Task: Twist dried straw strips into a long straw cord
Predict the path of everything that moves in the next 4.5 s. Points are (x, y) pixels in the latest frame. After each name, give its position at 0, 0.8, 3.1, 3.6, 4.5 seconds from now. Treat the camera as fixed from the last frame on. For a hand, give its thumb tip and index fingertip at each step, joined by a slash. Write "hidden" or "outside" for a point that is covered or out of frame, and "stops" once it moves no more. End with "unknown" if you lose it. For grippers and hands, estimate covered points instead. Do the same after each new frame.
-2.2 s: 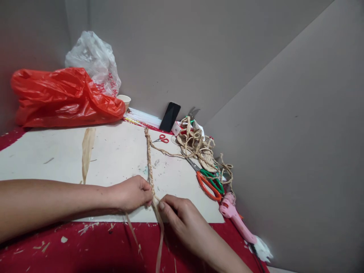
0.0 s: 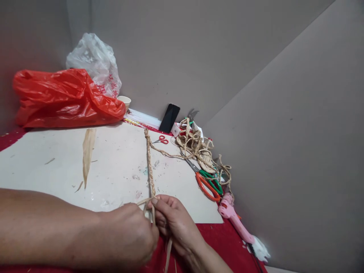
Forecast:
braided straw cord: (150, 168) (159, 164) (154, 140) (188, 129) (178, 129)
left hand: (145, 245)/(142, 245) (172, 191)/(169, 206) (159, 165)/(149, 174) (159, 161)/(152, 170) (149, 144)/(145, 154)
right hand: (153, 197)/(153, 208) (166, 192)/(160, 202) unknown

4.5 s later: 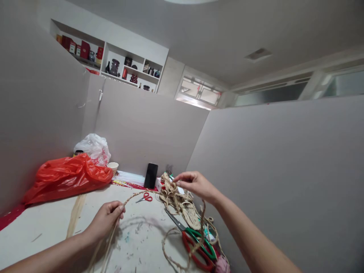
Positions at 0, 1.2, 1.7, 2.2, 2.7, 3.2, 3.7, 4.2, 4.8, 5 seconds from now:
braided straw cord: (145, 191) (146, 183) (146, 185) (154, 179) (163, 175) (177, 159) (152, 189) (163, 185) (164, 181) (165, 184)
left hand: (127, 205)/(125, 215) (151, 168)/(150, 173) (147, 170)/(146, 172) (141, 162)/(141, 164) (141, 165)/(138, 170) (146, 183)/(141, 188) (154, 187)/(149, 193) (162, 189)/(159, 194) (160, 187)/(161, 190) (161, 187)/(161, 191)
right hand: (176, 183)/(173, 184) (151, 177)/(151, 175) (151, 181)/(148, 175) (169, 172)/(168, 168) (201, 164)/(198, 162) (219, 155)/(215, 151) (156, 190)/(152, 186) (165, 184)/(164, 186) (168, 184)/(166, 187) (169, 186)/(167, 189)

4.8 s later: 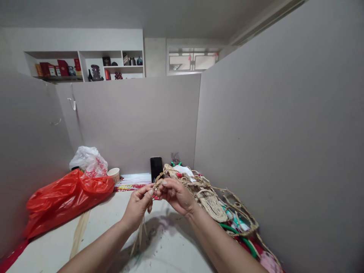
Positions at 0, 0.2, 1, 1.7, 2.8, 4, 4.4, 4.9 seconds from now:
braided straw cord: (158, 181) (159, 185) (162, 186) (160, 197) (161, 200) (138, 199) (141, 202) (145, 209)
white paper sheet: (185, 172) (185, 172) (185, 172) (185, 172) (185, 172) (185, 172) (185, 172) (151, 228)
left hand: (154, 191)/(158, 193) (154, 190)/(158, 195) (150, 194)/(155, 192) (153, 197)/(159, 205) (157, 200)/(157, 209) (141, 199)/(140, 199) (143, 204)/(142, 203) (143, 198)/(146, 201)
right hand: (162, 183)/(161, 188) (163, 187)/(162, 192) (160, 181)/(160, 184) (153, 194)/(151, 192) (166, 181)/(171, 185) unknown

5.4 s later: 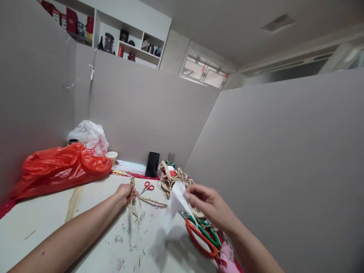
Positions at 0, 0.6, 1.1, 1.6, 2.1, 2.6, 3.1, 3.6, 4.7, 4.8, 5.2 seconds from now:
braided straw cord: (137, 193) (136, 194) (135, 193) (135, 191) (136, 190) (135, 190) (136, 188) (137, 186) stops
white paper sheet: (176, 203) (188, 167) (190, 180) stops
small red scissors: (147, 187) (147, 187) (147, 187) (153, 187) (159, 183) (162, 187) (165, 190) stops
right hand: (185, 197)/(187, 202) (190, 162)/(192, 161) (151, 182)/(149, 182) (151, 189)/(152, 185) (158, 186)/(159, 183) (149, 183)/(146, 186) (136, 188)/(141, 197) (138, 192)/(142, 193) (140, 191)/(142, 190) stops

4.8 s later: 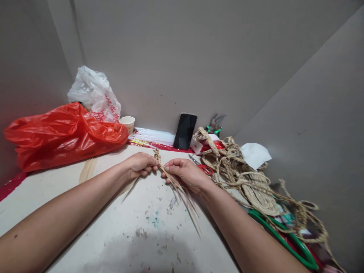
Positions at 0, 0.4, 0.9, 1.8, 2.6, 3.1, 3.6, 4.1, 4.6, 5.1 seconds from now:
left hand: (160, 164)/(157, 166) (159, 165)/(160, 165) (162, 163)/(160, 167) (160, 165)/(162, 168) (161, 164)/(161, 163) (160, 164)/(161, 162) (161, 165)/(162, 163) (155, 166)/(153, 172) (166, 186)/(167, 186) (159, 162)/(159, 168)
right hand: (164, 168)/(166, 169) (163, 166)/(166, 169) (160, 162)/(165, 170) (163, 166)/(169, 175) (164, 163)/(166, 174) (158, 160)/(158, 168) (161, 163)/(167, 169) (160, 167)/(161, 172) (159, 168)/(168, 173) (162, 167)/(165, 171)

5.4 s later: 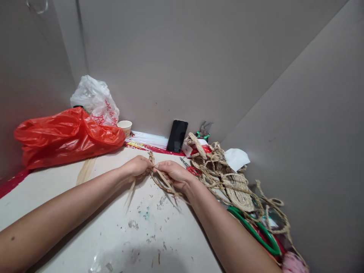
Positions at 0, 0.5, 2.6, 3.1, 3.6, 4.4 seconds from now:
wide dried straw strip: (85, 171) (85, 171) (94, 188) (102, 181) (159, 220) (149, 219)
right hand: (154, 167)/(155, 172) (155, 171)/(156, 177) (98, 174)/(100, 171) (103, 165)/(103, 165) (147, 189)/(155, 185) (145, 176)/(151, 183)

